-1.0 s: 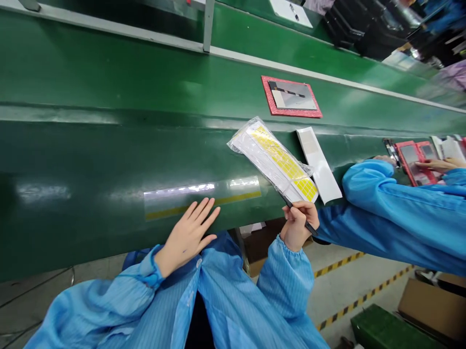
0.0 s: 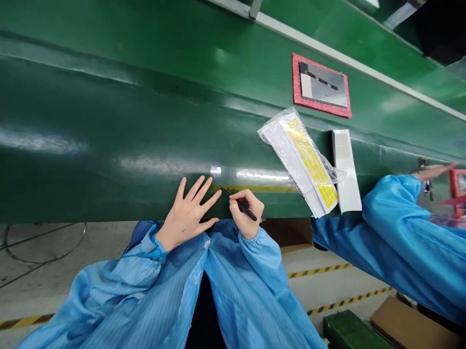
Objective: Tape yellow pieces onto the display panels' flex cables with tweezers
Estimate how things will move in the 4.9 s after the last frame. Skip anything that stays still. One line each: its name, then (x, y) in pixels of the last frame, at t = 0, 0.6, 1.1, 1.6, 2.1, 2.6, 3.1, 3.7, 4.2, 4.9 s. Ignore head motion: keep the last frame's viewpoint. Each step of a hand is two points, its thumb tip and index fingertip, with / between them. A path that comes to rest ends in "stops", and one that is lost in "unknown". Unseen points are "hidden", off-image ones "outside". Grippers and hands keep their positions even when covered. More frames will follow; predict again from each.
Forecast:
black tweezers: (240, 205) (236, 204) (237, 204) (248, 203) (277, 207) (284, 213) (287, 213) (262, 202) (236, 190) (235, 192)
display panel on pink bubble wrap: (322, 85) (322, 85) (322, 85) (322, 85) (322, 85) (299, 71) (233, 97) (225, 149) (225, 144) (225, 143)
small yellow tape piece: hidden hidden (216, 188) (219, 188) (258, 184) (275, 188) (276, 185) (235, 179) (211, 176) (210, 177)
left hand: (219, 217)/(222, 192) (217, 219)/(224, 195) (217, 219)/(224, 194) (217, 219)/(226, 194) (221, 137)/(219, 138) (273, 59)/(266, 65) (202, 122)/(203, 115) (228, 212)/(229, 218) (197, 195)/(206, 186) (198, 195)/(207, 186)
right hand: (233, 199)/(230, 201) (229, 200)/(227, 202) (229, 199)/(228, 201) (238, 198)/(240, 200) (273, 201)/(273, 202) (283, 203)/(280, 204) (285, 201)/(283, 203) (256, 197)/(255, 198) (231, 187)/(228, 189) (229, 188)/(226, 189)

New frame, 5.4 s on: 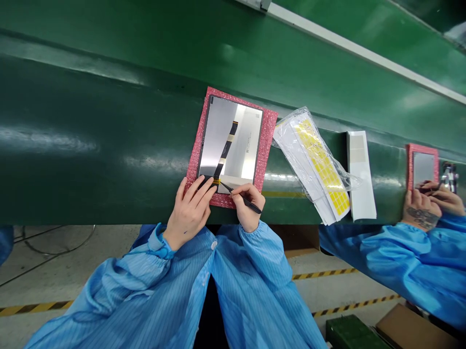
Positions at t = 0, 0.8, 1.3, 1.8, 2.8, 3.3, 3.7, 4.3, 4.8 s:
black tweezers: (241, 198) (241, 198) (252, 200) (283, 197) (285, 197) (285, 197) (275, 208) (251, 213) (250, 212)
left hand: (206, 202)/(220, 186) (204, 203)/(221, 186) (218, 207)/(227, 184) (218, 205)/(229, 186) unknown
right hand: (235, 193)/(231, 194) (234, 193)/(230, 194) (248, 194)/(243, 195) (279, 191)/(279, 191) (282, 192)/(282, 192) (280, 191)/(280, 192) (269, 201)/(267, 202) (245, 207)/(241, 209) (243, 209)/(239, 210)

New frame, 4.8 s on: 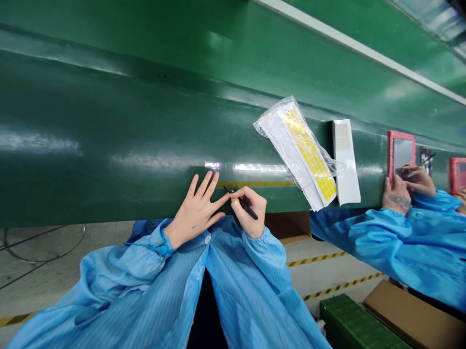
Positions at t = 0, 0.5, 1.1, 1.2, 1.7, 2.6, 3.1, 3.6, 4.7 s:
black tweezers: (241, 202) (240, 203) (243, 199) (242, 201) (247, 196) (240, 198) (241, 199) (242, 197) (246, 194)
right hand: (234, 199)/(230, 200) (234, 200)/(229, 199) (236, 197)/(232, 196) (234, 198)/(229, 197) (238, 192)/(240, 188) (233, 198)/(231, 194) (234, 198)/(231, 195) (236, 197)/(234, 194) (238, 194)/(237, 192)

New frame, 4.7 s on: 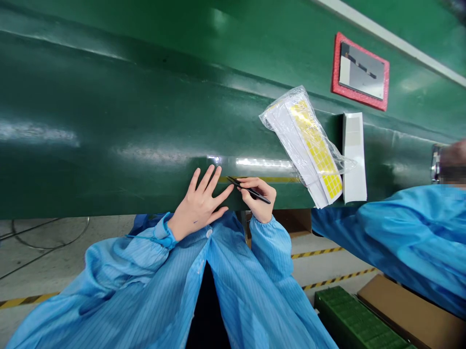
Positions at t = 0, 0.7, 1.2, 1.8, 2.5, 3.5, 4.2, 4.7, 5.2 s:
black tweezers: (250, 190) (248, 190) (252, 189) (251, 188) (249, 191) (257, 192) (258, 193) (259, 189) (268, 192)
right hand: (242, 190)/(240, 188) (241, 189)/(240, 189) (245, 187)/(246, 188) (243, 187)/(243, 190) (243, 191)/(239, 191) (252, 192)/(246, 192) (250, 191)/(246, 188) (250, 187)/(251, 184) (258, 190)/(262, 192)

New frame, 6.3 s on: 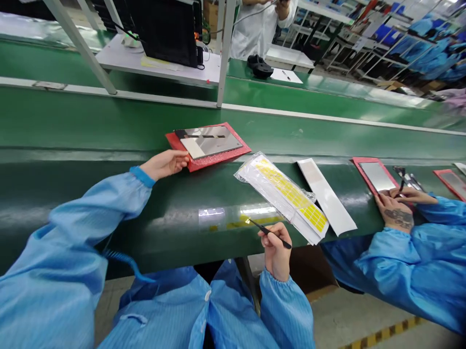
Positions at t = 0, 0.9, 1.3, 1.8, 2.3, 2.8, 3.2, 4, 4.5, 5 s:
black tweezers: (269, 234) (221, 228) (217, 226) (217, 225) (216, 225) (238, 221) (251, 218) (256, 218) (258, 218) (264, 228)
display panel on pink bubble wrap: (208, 143) (202, 189) (201, 187) (201, 187) (201, 187) (203, 188) (204, 188) (201, 193) (116, 192) (1, 191)
small yellow tape piece: (247, 221) (196, 223) (193, 220) (194, 220) (195, 220) (195, 219) (195, 220) (190, 221) hidden hidden
left hand: (192, 151)/(189, 155) (185, 239)/(192, 233) (184, 239)/(192, 234) (188, 239)/(194, 227) (191, 242)/(197, 221) (195, 243)/(202, 220) (192, 244)/(204, 225) (179, 195)/(181, 200) unknown
right hand: (267, 233)/(271, 235) (216, 226)/(223, 229) (211, 224)/(218, 228) (211, 223)/(217, 226) (211, 222)/(216, 226) (231, 218)/(236, 223) (245, 214)/(252, 219) (251, 213)/(257, 218) (252, 213)/(258, 219) (257, 224)/(264, 230)

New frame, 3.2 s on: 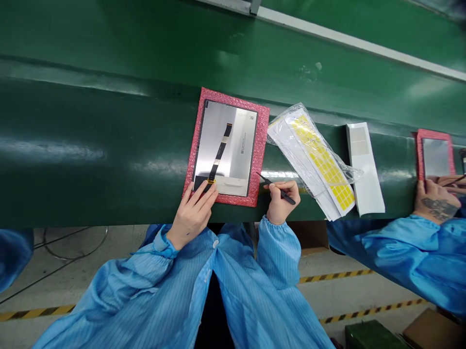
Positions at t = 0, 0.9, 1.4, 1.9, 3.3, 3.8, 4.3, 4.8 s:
black tweezers: (277, 189) (283, 189) (284, 190) (290, 202) (276, 205) (273, 206) stops
display panel on pink bubble wrap: (227, 146) (221, 152) (136, 140) outside hidden hidden hidden hidden
left hand: (207, 205)/(222, 189) (195, 151)/(196, 157) unknown
right hand: (271, 183)/(277, 190) (278, 184)/(283, 190) (280, 184)/(284, 190) (283, 196)/(289, 203) (266, 203)/(272, 207) (265, 202)/(272, 207) (265, 202)/(272, 206) (265, 200)/(272, 203)

